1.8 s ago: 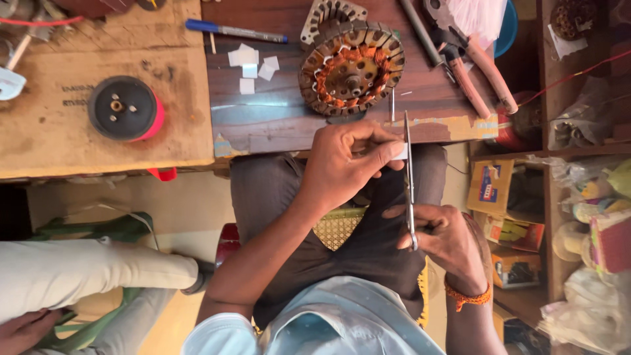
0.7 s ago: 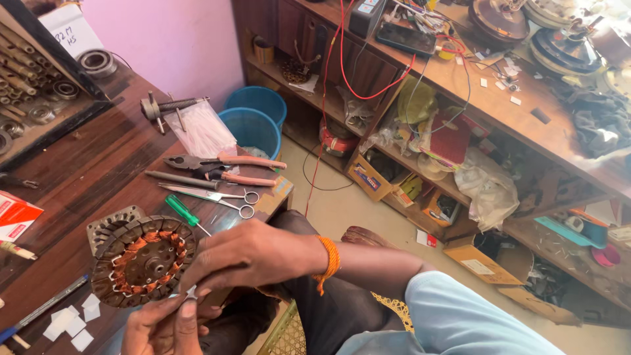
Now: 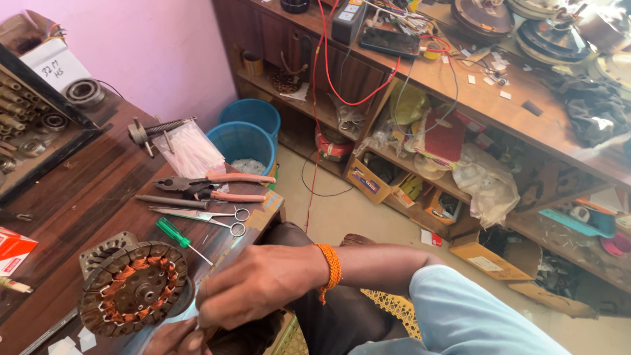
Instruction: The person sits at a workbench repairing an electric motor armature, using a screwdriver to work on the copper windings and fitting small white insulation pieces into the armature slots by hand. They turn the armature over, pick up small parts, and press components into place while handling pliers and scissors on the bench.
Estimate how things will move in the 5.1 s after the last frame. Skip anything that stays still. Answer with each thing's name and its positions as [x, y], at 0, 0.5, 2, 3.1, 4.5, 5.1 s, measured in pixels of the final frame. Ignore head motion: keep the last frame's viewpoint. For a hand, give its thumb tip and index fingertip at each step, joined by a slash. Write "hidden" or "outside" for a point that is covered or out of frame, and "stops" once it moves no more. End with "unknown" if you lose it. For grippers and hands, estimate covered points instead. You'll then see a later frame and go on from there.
small white insulation piece: [197, 323] hidden [180, 225] [254, 227] [173, 292] [159, 269]
left hand: [192, 321]/[202, 314] [162, 336]/[169, 322] [179, 256]/[154, 249] [220, 279]/[205, 282] [162, 320]/[143, 309] [146, 332]/[136, 341]
right hand: [222, 325]/[212, 321] [170, 345]/[160, 340] [190, 211]/[193, 202] [240, 211]/[243, 206] [182, 273]/[186, 263] [188, 285]/[186, 283]

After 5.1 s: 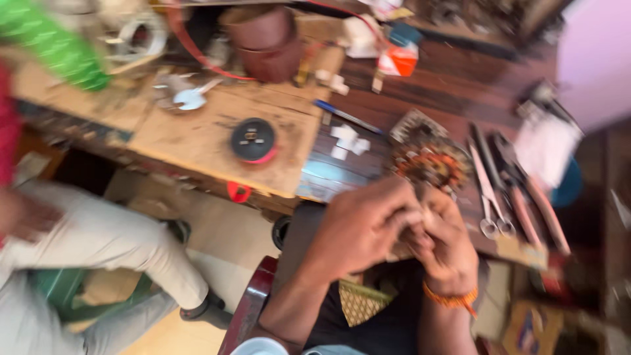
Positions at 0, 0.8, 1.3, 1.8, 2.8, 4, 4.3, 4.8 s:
motor armature with copper windings: [430, 168] [436, 172] [441, 182] [452, 184] [463, 186] [460, 190] [463, 187] [446, 186]
small white insulation piece: [452, 190] [456, 165] [458, 175] [459, 186] [459, 192] hidden hidden [449, 193]
left hand: [424, 214]/[413, 208] [437, 176]/[434, 141] [437, 189]/[449, 152] [435, 190]/[443, 166] [436, 202]/[451, 172] [435, 201]/[458, 177] [436, 198]/[455, 175] [445, 213]/[454, 152]
right hand: [429, 213]/[426, 209] [469, 170]/[471, 165] [468, 187]/[464, 180] [469, 189]/[475, 186] [470, 200]/[463, 193] [474, 218]/[455, 196] [467, 216]/[450, 193] [449, 202]/[468, 171]

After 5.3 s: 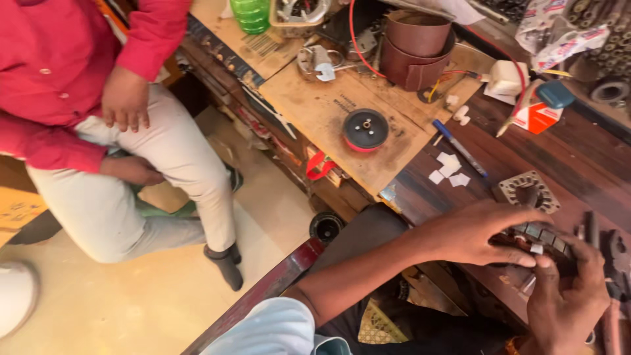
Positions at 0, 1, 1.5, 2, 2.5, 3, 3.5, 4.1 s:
motor armature with copper windings: [537, 242] [526, 236] [532, 238] [538, 240] [516, 258] [532, 256] [526, 260] [525, 261]
small white insulation piece: [536, 248] [543, 252] [538, 260] [532, 268] [525, 277] [530, 266] [524, 270] [522, 270]
left hand: [533, 266]/[546, 222] [531, 266]/[539, 229] [532, 255]/[544, 220] [529, 259]/[547, 223] [481, 242]/[497, 210] [522, 274]/[538, 238] [524, 277]/[534, 241] [521, 269]/[524, 242]
right hand: [538, 254]/[558, 242] [532, 247]/[545, 230] unknown

